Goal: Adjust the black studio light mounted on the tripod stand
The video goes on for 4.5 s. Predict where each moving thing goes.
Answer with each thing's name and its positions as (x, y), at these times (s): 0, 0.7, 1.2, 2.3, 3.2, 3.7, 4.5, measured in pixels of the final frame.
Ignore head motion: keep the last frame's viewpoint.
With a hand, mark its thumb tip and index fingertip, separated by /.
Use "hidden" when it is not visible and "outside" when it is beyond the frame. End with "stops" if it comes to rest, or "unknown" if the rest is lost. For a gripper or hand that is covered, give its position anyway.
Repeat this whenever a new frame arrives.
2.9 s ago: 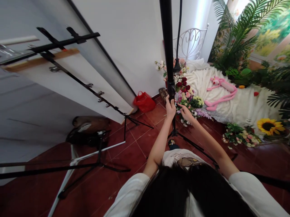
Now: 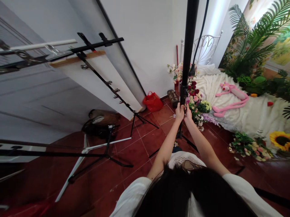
black studio light with cord on telescopic stand: (187, 57) (210, 130) stops
left hand: (182, 105)/(184, 106) (190, 123)/(184, 118) (253, 152)/(250, 146) outside outside outside outside

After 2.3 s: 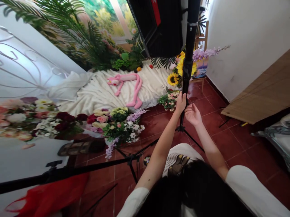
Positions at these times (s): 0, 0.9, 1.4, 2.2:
left hand: (184, 93)/(187, 96) (185, 93)/(187, 97) (185, 94)/(187, 97) (187, 99)/(186, 96)
right hand: (192, 104)/(191, 105) (187, 105)/(191, 109) (189, 109)/(188, 109) (187, 99)/(190, 92)

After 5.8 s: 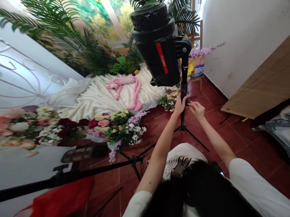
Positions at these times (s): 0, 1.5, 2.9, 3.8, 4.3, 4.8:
black studio light with cord on telescopic stand: (50, 182) (50, 182) hidden outside outside outside
left hand: (186, 96)/(185, 95) (184, 101)/(183, 97) (24, 192)/(46, 177) (31, 188)/(49, 176) (30, 189)/(48, 177) (27, 189)/(43, 177)
right hand: (190, 105)/(188, 104) (189, 101)/(190, 103) (80, 160)/(81, 159) (68, 162)/(55, 167) (61, 167)/(61, 163) (53, 170)/(49, 169)

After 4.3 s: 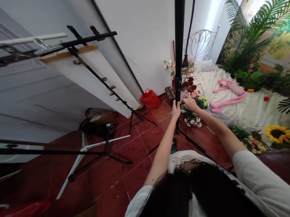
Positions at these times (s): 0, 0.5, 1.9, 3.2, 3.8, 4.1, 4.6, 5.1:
right hand: (183, 103)/(183, 101) (181, 101)/(180, 98) (176, 98)/(179, 85) (170, 94)/(176, 85) (173, 105)/(176, 93) (180, 111)/(181, 101) (182, 103)/(180, 101) (185, 102)/(184, 104)

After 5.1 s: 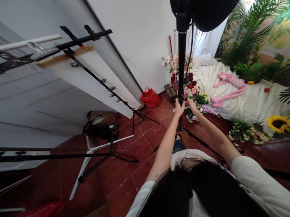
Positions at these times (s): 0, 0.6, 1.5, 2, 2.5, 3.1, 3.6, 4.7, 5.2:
black studio light with cord on telescopic stand: (182, 51) (182, 51) (182, 52) (181, 52) (182, 54) (228, 116) stops
left hand: (185, 101)/(181, 99) (185, 101)/(181, 99) (185, 100)/(181, 98) (184, 101)/(181, 98) (184, 100)/(181, 98) (208, 118)/(207, 117) outside outside outside
right hand: (187, 98)/(186, 100) (184, 98)/(186, 101) (183, 96)/(183, 98) (183, 98)/(184, 98) (208, 119)/(208, 121) (268, 179)/(269, 180) outside outside outside

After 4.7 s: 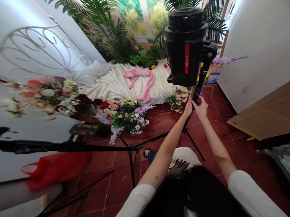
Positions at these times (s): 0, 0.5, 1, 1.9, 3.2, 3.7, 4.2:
black ZHEYU studio light with red stripe on telescopic stand: (205, 68) (209, 62) (216, 47) (215, 47) (212, 50) (211, 51) (211, 53)
left hand: (189, 96)/(195, 98) (191, 97)/(196, 98) (195, 98)/(195, 99) stops
right hand: (192, 101)/(196, 96) (192, 97)/(193, 95) (194, 85)/(197, 80) (199, 107)/(202, 104) (201, 105)/(199, 109) (197, 106)/(200, 109) (198, 105)/(198, 111)

